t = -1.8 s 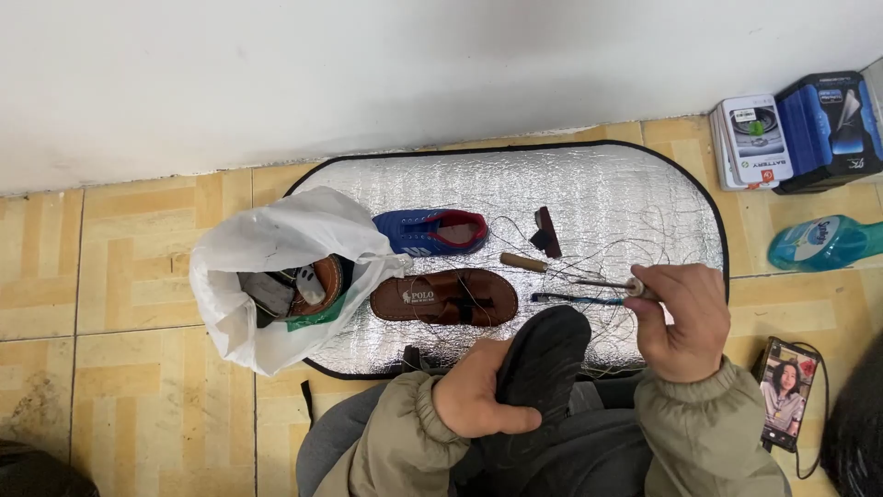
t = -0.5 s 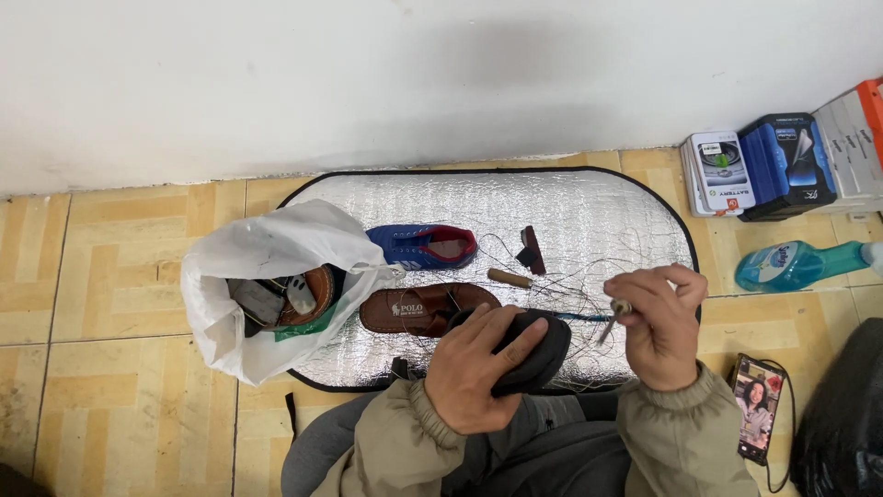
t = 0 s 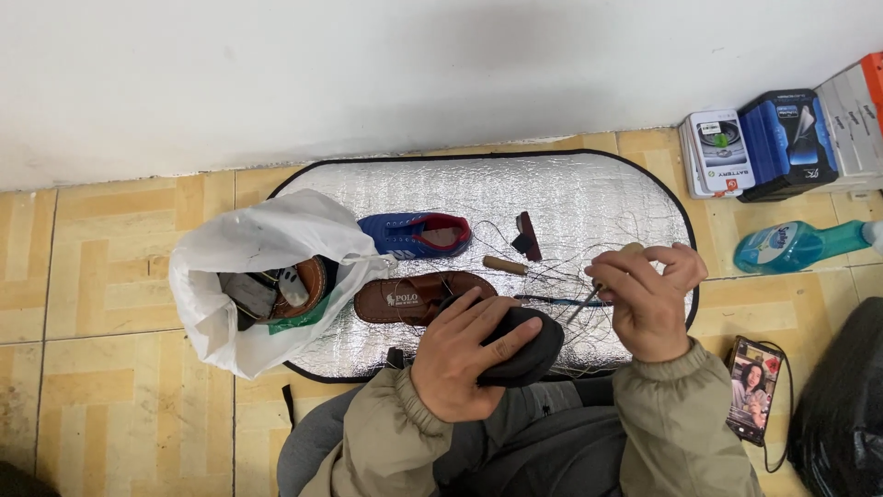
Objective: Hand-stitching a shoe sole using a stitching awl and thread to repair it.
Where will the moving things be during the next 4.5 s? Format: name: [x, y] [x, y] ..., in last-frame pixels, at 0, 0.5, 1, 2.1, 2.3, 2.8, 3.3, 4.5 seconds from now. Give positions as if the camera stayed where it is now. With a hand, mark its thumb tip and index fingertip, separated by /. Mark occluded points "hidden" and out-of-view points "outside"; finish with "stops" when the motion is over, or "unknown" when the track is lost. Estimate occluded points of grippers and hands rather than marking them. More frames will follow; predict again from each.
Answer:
black sandal: [521, 352] [528, 357] [526, 358] [533, 364] [534, 364] [533, 366] [529, 372] [507, 371]
wooden-handled metal file tool: [602, 287] [593, 313] [611, 289] [598, 300] [591, 309] [584, 320] [597, 288] [577, 293]
left hand: [496, 370]/[537, 324] [494, 374]/[545, 329] [493, 373]/[542, 328] [501, 377]/[548, 334] [505, 378]/[548, 334] [498, 377]/[551, 337] [495, 380]/[543, 344] [515, 393]/[517, 354]
right hand: [607, 270]/[588, 273] [588, 297]/[575, 298] [613, 276]/[599, 273] [597, 284]/[584, 285] [586, 304]/[579, 291] [586, 310]/[571, 303] [604, 275]/[590, 271] [578, 297]/[576, 279]

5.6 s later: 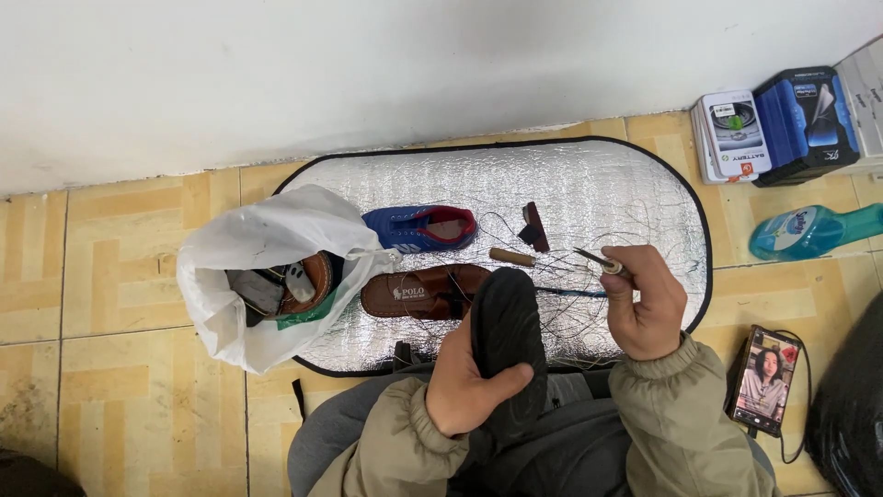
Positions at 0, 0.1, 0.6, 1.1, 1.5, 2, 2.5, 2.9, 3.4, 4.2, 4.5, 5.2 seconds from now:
black sandal: [509, 351] [502, 346] [482, 331] [498, 321] [499, 317] [494, 318] [499, 319] [485, 323] [472, 313] [484, 320] [492, 319] [493, 316]
wooden-handled metal file tool: [610, 266] [595, 267] [521, 338] [524, 333] [518, 340] [508, 350] [515, 333] [492, 362] [493, 356] [499, 352] [503, 350] [505, 347]
left hand: [533, 363]/[504, 284] [525, 350]/[482, 271] [472, 334]/[453, 276] [505, 347]/[468, 272] [499, 331]/[460, 270] [488, 322]/[458, 265] [499, 328]/[481, 271] [467, 313]/[447, 265] [462, 309]/[430, 254] [473, 315]/[456, 259] [479, 317]/[466, 263] [481, 314]/[467, 259]
right hand: [611, 273]/[606, 253] [599, 277]/[595, 253] [527, 360]/[535, 343] [528, 359]/[532, 338] [524, 365]/[525, 345] [514, 374]/[516, 356] [522, 357]/[523, 341] [496, 385]/[498, 372] [498, 382]/[501, 362] [502, 378]/[503, 363] [506, 373]/[504, 360] [507, 370]/[506, 358]

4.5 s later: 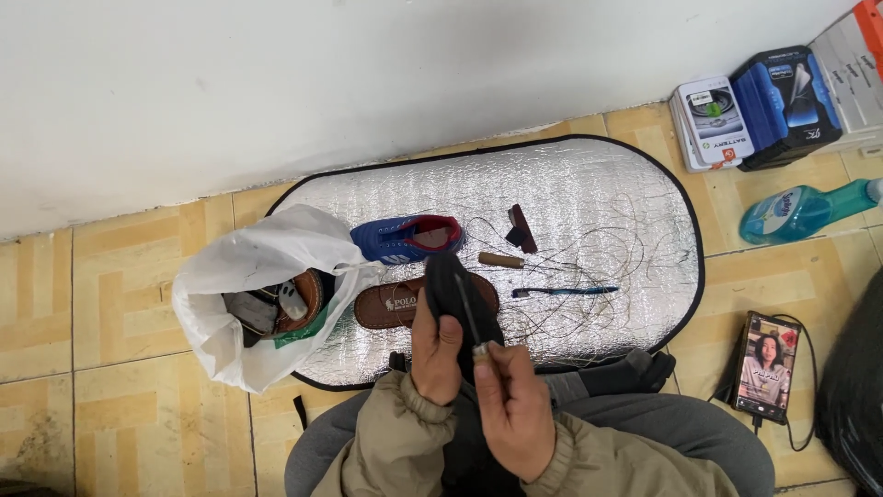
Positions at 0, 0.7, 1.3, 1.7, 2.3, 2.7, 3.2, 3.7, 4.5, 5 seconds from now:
black sandal: [464, 320] [466, 317] [481, 319] [480, 316] [482, 319] [485, 317] [502, 362] [499, 371] [496, 385] [496, 387]
wooden-handled metal file tool: [479, 349] [482, 347] [504, 321] [502, 322] [503, 313] [506, 314] [550, 249] [530, 293] stops
left hand: [448, 318]/[438, 267] [451, 316]/[439, 264] [480, 334]/[472, 272] [477, 326]/[471, 269] [481, 329]/[474, 272] [483, 325]/[479, 270] [475, 320]/[495, 291] [475, 328]/[498, 288] [470, 340]/[488, 287] [470, 356]/[485, 288]
right hand: [481, 372]/[482, 360] [482, 369]/[485, 358] [502, 344]/[505, 328] [501, 342]/[502, 335] [502, 336]/[506, 321] [506, 335]/[511, 323] [553, 260]/[554, 239] [547, 282]/[527, 276] stops

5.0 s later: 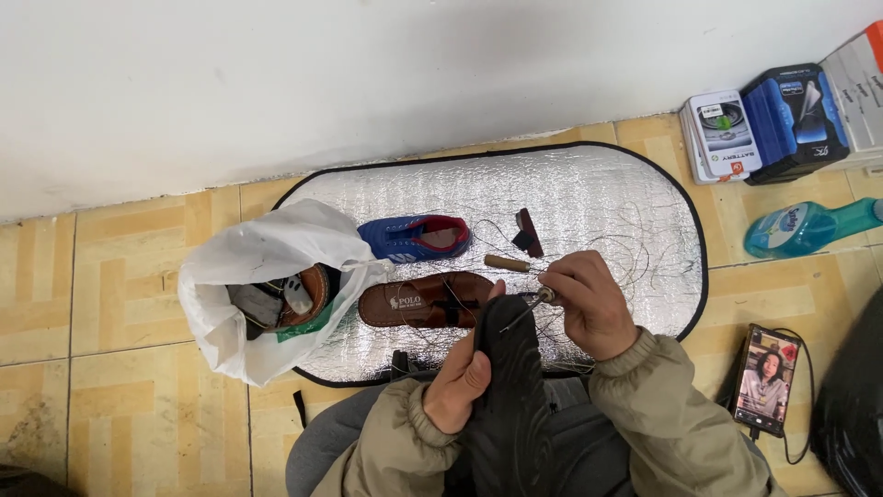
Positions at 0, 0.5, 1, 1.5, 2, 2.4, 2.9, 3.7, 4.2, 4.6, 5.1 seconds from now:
black sandal: [510, 391] [513, 390] [512, 387] [511, 386] [493, 371] [485, 369] [484, 353] [503, 353] [509, 354] stops
wooden-handled metal file tool: [542, 297] [541, 292] [531, 305] [534, 308] [561, 284] [553, 275] [547, 297] [563, 334] [594, 315] [583, 335] [597, 316]
left hand: [487, 359]/[500, 292] [493, 363]/[502, 292] [494, 359]/[495, 287] [498, 366]/[497, 289] [490, 384]/[474, 293] [492, 388]/[473, 290] [501, 369]/[475, 283] [527, 379]/[499, 287] [529, 379]/[505, 291] stops
right hand: [563, 284]/[542, 277] [553, 284]/[542, 273] [549, 297]/[532, 286] [546, 299]/[534, 288] [570, 284]/[558, 268] [558, 284]/[553, 267] [553, 310]/[533, 287] [529, 323]/[526, 328] [553, 311]/[540, 300] [536, 333]/[532, 330] [563, 306]/[562, 323]

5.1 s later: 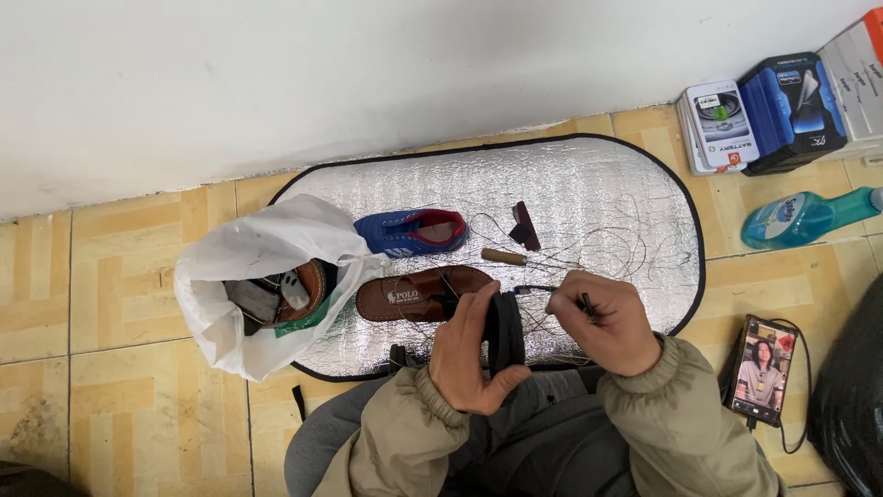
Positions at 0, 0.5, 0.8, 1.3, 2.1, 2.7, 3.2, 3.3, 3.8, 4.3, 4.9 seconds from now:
black sandal: [504, 348] [509, 349] [510, 353] [508, 346] [512, 360] [504, 360] [501, 358] [504, 363] [504, 368] [506, 372] [511, 376]
wooden-handled metal file tool: [588, 306] [573, 332] [601, 294] [558, 312] [549, 312] [551, 298] [548, 327] [561, 303] [554, 303] [548, 328] [558, 295]
left hand: [525, 372]/[497, 285] [529, 381]/[507, 288] [535, 386]/[510, 301] [536, 376]/[516, 295] [537, 397]/[522, 310] [525, 400]/[511, 304] [524, 393]/[507, 303] [524, 404]/[509, 308] [525, 409]/[512, 314] [527, 416]/[518, 319] [534, 419]/[518, 325]
right hand: [554, 297]/[554, 314] [533, 327]/[534, 330] [571, 283]/[591, 314] [567, 308]/[549, 309] [559, 296]/[538, 309] [561, 286]/[546, 289] [559, 314]/[538, 311] [578, 290]/[556, 291] [567, 288]/[548, 291] [568, 318]/[540, 314] [577, 280]/[555, 285]

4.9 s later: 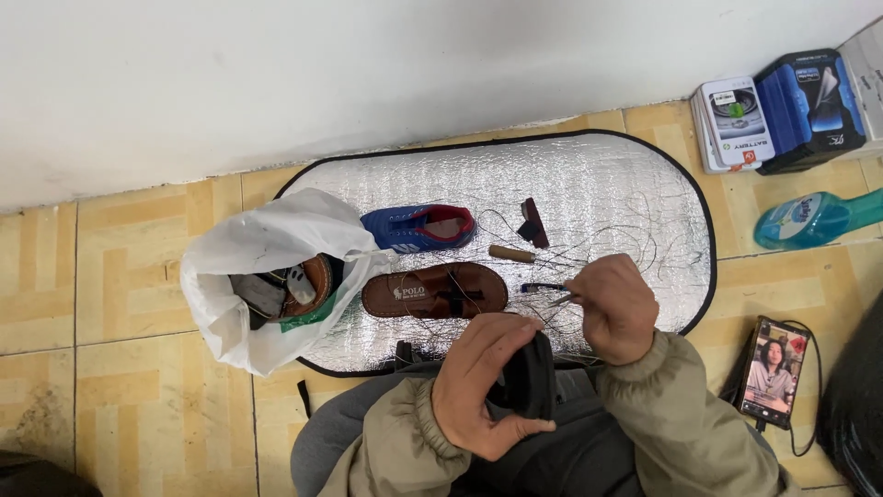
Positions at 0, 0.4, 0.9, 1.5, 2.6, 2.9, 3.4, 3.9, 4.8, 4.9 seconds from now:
black sandal: [526, 380] [513, 366] [499, 348] [491, 354] [492, 374] [489, 378] [489, 381] [487, 390] [484, 378] [484, 374]
wooden-handled metal file tool: [570, 297] [597, 278] [554, 273] [549, 324] [555, 318] [550, 304] [554, 308] [553, 301] [538, 349] [552, 303]
left hand: [549, 425]/[533, 328] [530, 411]/[524, 313] [504, 377]/[496, 287] [506, 390]/[499, 299] [514, 414]/[497, 313] [508, 425]/[490, 316] [513, 429]/[490, 318] [509, 442]/[490, 326] [508, 421]/[492, 315] [507, 418]/[484, 316]
right hand: [589, 281]/[567, 286] [599, 274]/[585, 266] [561, 298]/[551, 238] [569, 317]/[551, 307] [577, 314]/[551, 298] [572, 301]/[547, 287] [574, 303]/[551, 293] [569, 300]/[551, 288] [559, 346]/[535, 324] [567, 296]/[553, 282]

